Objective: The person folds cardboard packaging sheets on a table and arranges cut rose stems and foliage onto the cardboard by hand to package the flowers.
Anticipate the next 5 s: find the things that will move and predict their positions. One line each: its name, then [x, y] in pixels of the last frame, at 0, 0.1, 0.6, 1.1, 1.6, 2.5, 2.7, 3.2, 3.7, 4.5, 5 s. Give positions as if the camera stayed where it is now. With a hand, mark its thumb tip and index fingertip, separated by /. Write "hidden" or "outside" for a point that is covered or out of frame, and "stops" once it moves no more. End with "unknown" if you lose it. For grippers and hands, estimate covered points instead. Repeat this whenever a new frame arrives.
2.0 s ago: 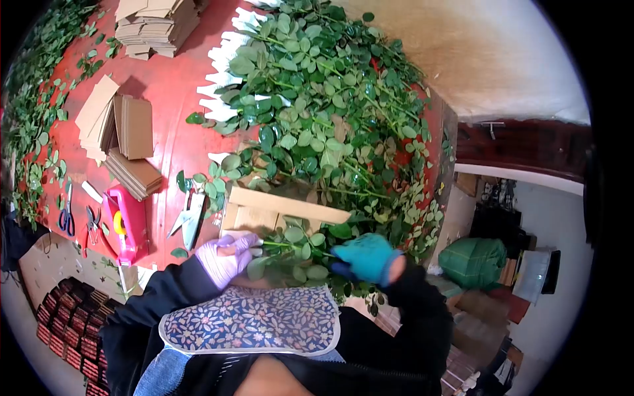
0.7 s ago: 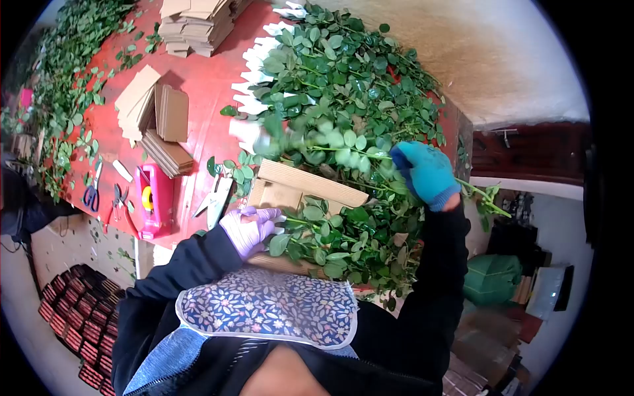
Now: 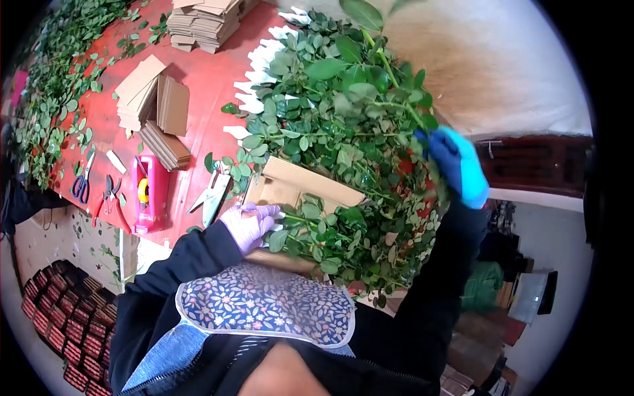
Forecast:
white-capped leafy rose stem: [388, 71] [354, 110] [326, 215] [318, 223] hidden hidden hidden hidden hidden hidden hidden
white-capped leafy rose stem: hidden hidden hidden hidden hidden hidden hidden hidden hidden [309, 112] [311, 93]
left hand: [260, 242]/[277, 222] [259, 241]/[275, 222] [257, 239]/[283, 215] [262, 226]/[281, 212] [261, 228]/[273, 213] [268, 225]/[278, 205] [265, 229]/[278, 209] [256, 234]/[276, 212] [271, 218]/[286, 200] [277, 210]/[290, 195] [278, 212]/[289, 194]
right hand: [430, 141]/[422, 130] [420, 166]/[414, 157] [373, 228]/[370, 224] [359, 238]/[359, 232] [332, 141]/[327, 132] [382, 223]/[373, 212] [363, 226]/[361, 217] [359, 228]/[359, 220] [367, 228]/[366, 220] [323, 109]/[330, 109] [322, 63]/[324, 62]

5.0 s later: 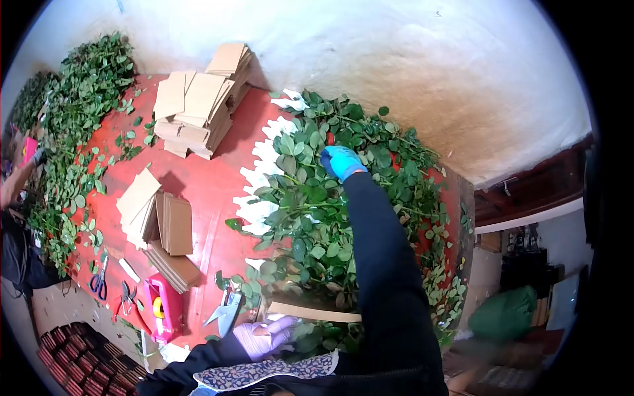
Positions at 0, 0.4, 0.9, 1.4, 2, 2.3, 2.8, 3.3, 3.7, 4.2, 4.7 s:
white-capped leafy rose stem: [312, 206] [312, 206] [312, 206] [312, 206] [312, 206] [312, 206] [312, 206] [322, 227] [334, 219] [354, 120] [352, 124]
white-capped leafy rose stem: [317, 158] [322, 252] [513, 199] [327, 231] [339, 263] [404, 211] [347, 119] [362, 126] [362, 126] hidden hidden
white-capped leafy rose stem: hidden hidden [320, 272] [320, 272] [321, 258] [378, 236] [338, 132] [359, 140] hidden hidden hidden
right hand: [322, 160]/[324, 157] [339, 241]/[331, 222] [558, 213]/[549, 172] [339, 247]/[336, 232] [347, 267]/[337, 252] [395, 255]/[391, 225] [356, 162]/[357, 146] [342, 239]/[345, 228] [353, 233]/[355, 217] [359, 150]/[365, 135] [355, 264]/[351, 253]

